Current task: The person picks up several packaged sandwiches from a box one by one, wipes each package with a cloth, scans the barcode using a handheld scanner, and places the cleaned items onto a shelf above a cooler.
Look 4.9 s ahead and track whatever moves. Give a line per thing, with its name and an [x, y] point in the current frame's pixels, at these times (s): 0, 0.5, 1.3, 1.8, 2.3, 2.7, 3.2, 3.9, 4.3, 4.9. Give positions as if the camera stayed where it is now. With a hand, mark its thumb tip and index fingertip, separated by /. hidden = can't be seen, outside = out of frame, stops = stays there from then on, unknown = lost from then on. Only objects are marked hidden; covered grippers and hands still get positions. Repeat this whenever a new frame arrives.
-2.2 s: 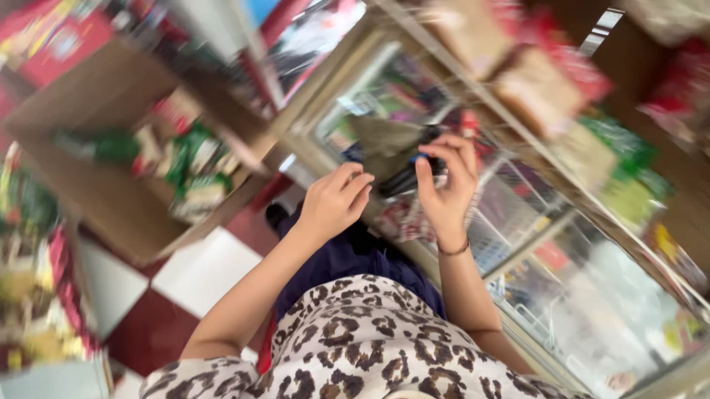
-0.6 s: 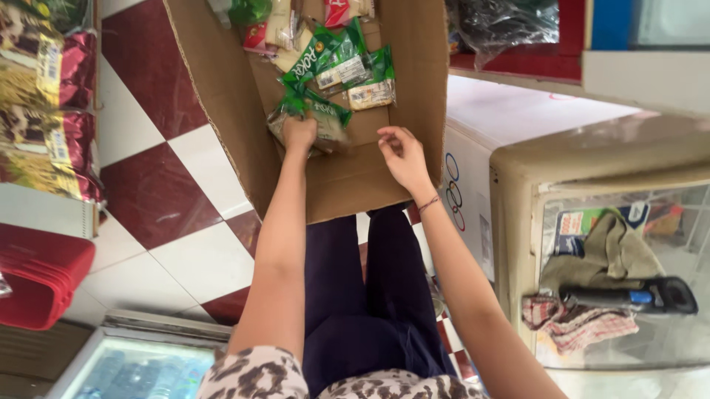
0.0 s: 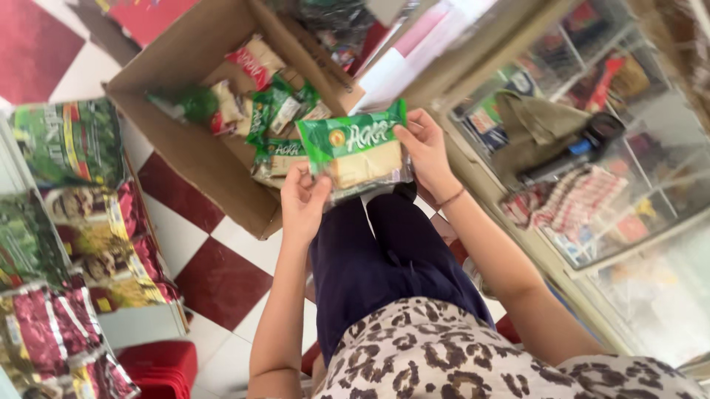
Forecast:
green Aoka sandwich pack: [357, 152] outside outside outside outside outside [696, 181] outside outside outside
olive green cloth: [532, 133] [532, 133] [532, 133] [532, 133] [558, 100] outside [608, 235] [604, 211] [675, 313] outside
black handheld barcode scanner: [577, 147] [577, 147] [606, 124] [654, 172] [694, 182] stops
left hand: [326, 179]/[321, 173] [421, 163]/[429, 165] [526, 145]/[540, 104] [538, 182]/[554, 142] [509, 110]/[523, 82] [620, 229]/[640, 160] [531, 245]/[547, 205] [529, 218]/[525, 198] [542, 294]/[597, 267] [600, 237]/[594, 159]
right hand: [398, 130]/[401, 126] [618, 232]/[567, 170] outside/[698, 233] [707, 271]/[698, 243] [672, 241]/[658, 210] [611, 199]/[597, 161] outside/[695, 132] [641, 198]/[634, 157] [659, 185]/[612, 162] [610, 190]/[581, 176]

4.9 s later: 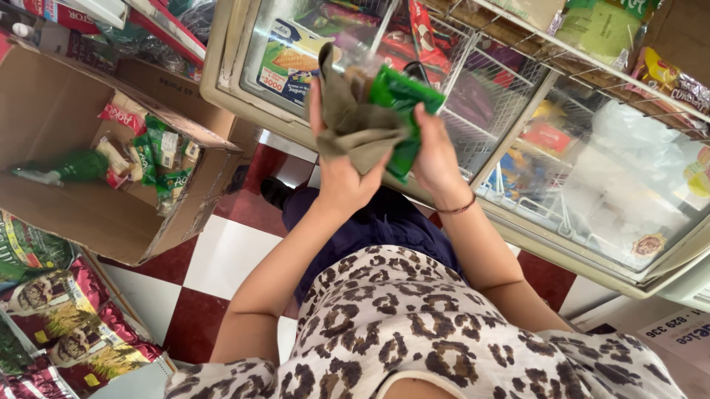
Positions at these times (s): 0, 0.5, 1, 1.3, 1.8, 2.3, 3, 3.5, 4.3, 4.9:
green Aoka sandwich pack: [394, 105] [403, 126] [462, 94] [475, 126] [484, 131] [488, 139] [477, 92] [467, 102] [435, 100] [437, 92]
olive green cloth: [353, 120] [372, 60] [366, 85] [364, 41] [361, 48] stops
red and white checkered cloth: [421, 115] [421, 115] [421, 115] [421, 115] [421, 115] [421, 115] [478, 141] [413, 142] [417, 151] [445, 141]
black handheld barcode scanner: [415, 73] [415, 73] [415, 73] [415, 73] [413, 76] [366, 35] [359, 60] stops
left hand: [397, 153]/[341, 90] [372, 111]/[365, 83] [358, 148]/[348, 113] [359, 83]/[358, 50] [399, 126]/[394, 84] [372, 92]/[354, 51] [473, 198]/[492, 148] [402, 178]/[413, 148] [405, 187]/[437, 172] [433, 190]/[459, 162]
right hand: [422, 110]/[398, 108] [414, 117]/[382, 109] [548, 100]/[512, 64] [531, 133]/[506, 110] [540, 138]/[514, 117] [539, 145]/[515, 123] [499, 148]/[479, 124] [529, 111]/[504, 76] [488, 100]/[448, 91] [490, 106]/[458, 89]

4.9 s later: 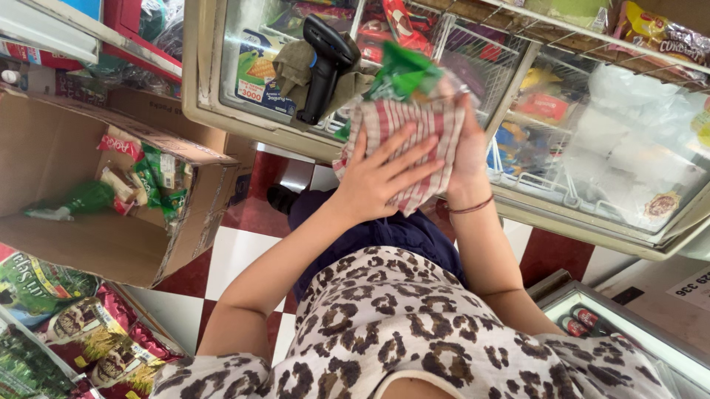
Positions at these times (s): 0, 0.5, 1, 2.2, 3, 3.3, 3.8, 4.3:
green Aoka sandwich pack: [410, 86] [497, 87] [393, 114] [429, 94] [437, 107] [430, 116] [390, 118] [424, 82]
red and white checkered cloth: [405, 150] [392, 91] [387, 151] stops
black handheld barcode scanner: [325, 63] [325, 63] [325, 63] [365, 134] [335, 53] [340, 47] stops
left hand: [417, 190]/[438, 159] [410, 132]/[413, 82] [331, 97]/[381, 97] [363, 168]/[360, 169] [340, 85]/[316, 48] [375, 136]/[388, 88] [351, 91]/[347, 89] [396, 117]/[385, 68]
right hand: [466, 95]/[432, 80] [569, 108]/[553, 66] [417, 155]/[449, 104] [446, 121]/[456, 100] [451, 128]/[468, 105] [445, 132]/[500, 84] [437, 127]/[432, 131] [455, 132]/[433, 84]

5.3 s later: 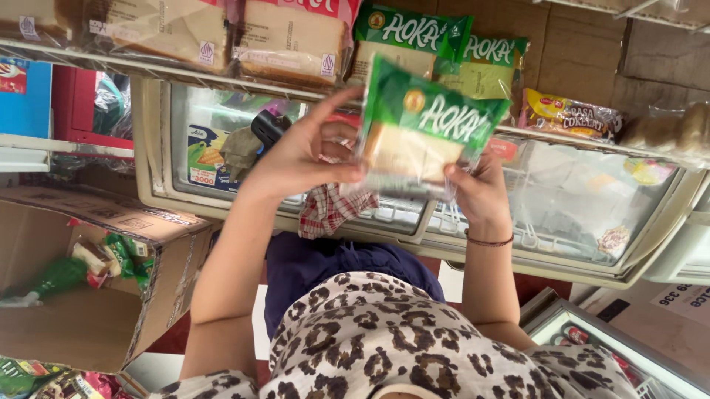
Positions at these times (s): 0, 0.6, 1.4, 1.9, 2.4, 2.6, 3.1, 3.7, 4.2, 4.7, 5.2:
green Aoka sandwich pack: [425, 131] [406, 73] [411, 62] [498, 97] stops
green Aoka sandwich pack: [115, 257] [115, 257] [115, 257] [115, 257] [115, 257] [115, 257] [115, 257] [227, 279] [167, 292] [247, 286] [350, 195]
left hand: [360, 176]/[360, 88] [349, 109]/[343, 84] [358, 120]/[360, 99] [356, 179]/[354, 166] [248, 300]/[243, 296] [232, 308]/[229, 305] [235, 287]/[242, 291] [267, 275]/[267, 278] [183, 340]/[171, 293] [222, 285]/[226, 259] [307, 218]/[313, 190]
right hand: [448, 170]/[452, 138] [458, 122]/[482, 92] [443, 117]/[454, 95] [412, 151]/[416, 137] [244, 257]/[230, 252] [243, 275]/[231, 271] [271, 272]/[265, 270] [264, 262]/[267, 264] [204, 273]/[194, 252] [288, 278]/[256, 223] [383, 221]/[384, 177]

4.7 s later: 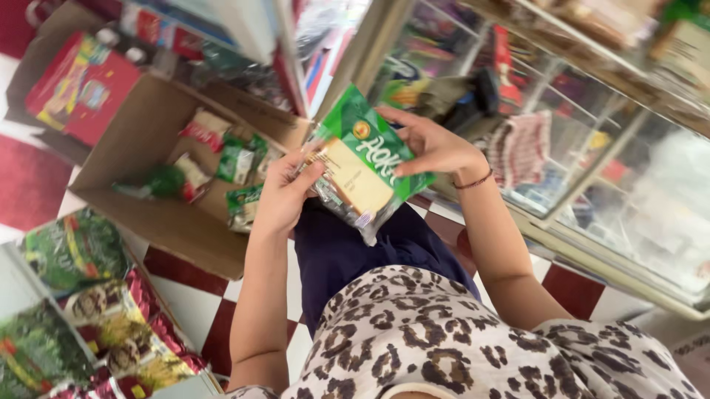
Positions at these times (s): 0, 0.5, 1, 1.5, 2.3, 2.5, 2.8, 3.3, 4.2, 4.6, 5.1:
green Aoka sandwich pack: [361, 164] [501, 100] [661, 50] [662, 40] outside stops
green Aoka sandwich pack: [244, 206] [244, 206] [244, 206] [244, 206] [244, 206] [244, 206] [244, 206] [287, 214] [250, 153] [310, 107] [523, 104]
left hand: [320, 165]/[326, 144] [435, 118]/[443, 97] [586, 99]/[593, 52] [619, 78]/[633, 24] [401, 181]/[399, 168] [330, 206]/[327, 197] [269, 210]/[263, 206] [282, 224]/[271, 225] [291, 188]/[285, 190] [370, 168]/[347, 130] [476, 139]/[463, 89]
right hand: [397, 173]/[374, 113] [499, 152]/[512, 109] [661, 122]/[684, 99] [688, 115]/outside [430, 142]/[429, 128] [364, 166]/[357, 154] [319, 183]/[311, 175] [306, 201]/[299, 194] [301, 139]/[276, 149] [422, 117]/[337, 115] [507, 143]/[549, 102]

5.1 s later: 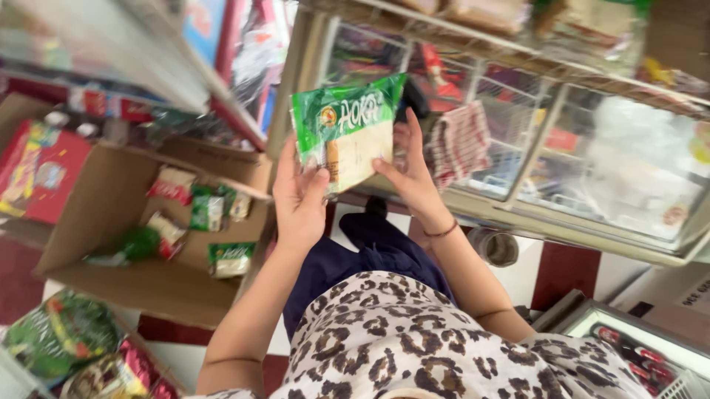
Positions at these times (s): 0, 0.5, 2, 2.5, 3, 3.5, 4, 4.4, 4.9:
green Aoka sandwich pack: [349, 133] [520, 81] outside outside hidden hidden hidden hidden hidden
green Aoka sandwich pack: [231, 259] [231, 259] [231, 259] [231, 259] [231, 259] [279, 274] [309, 263] [297, 251] [261, 241]
left hand: [325, 172]/[298, 130] [461, 139]/[446, 70] [519, 37]/outside [401, 141]/[396, 120] [304, 241]/[295, 233] [296, 267]/[286, 265] [300, 267]/[288, 264] [303, 263]/[297, 265] [251, 259]/[247, 250]
right hand: [375, 162]/[406, 114] [538, 135]/[546, 95] [612, 44]/[647, 24] [456, 100]/[460, 83] [316, 197]/[305, 190] [308, 242]/[305, 235] [312, 239]/[311, 235] [310, 238]/[307, 233] [297, 230]/[282, 213]

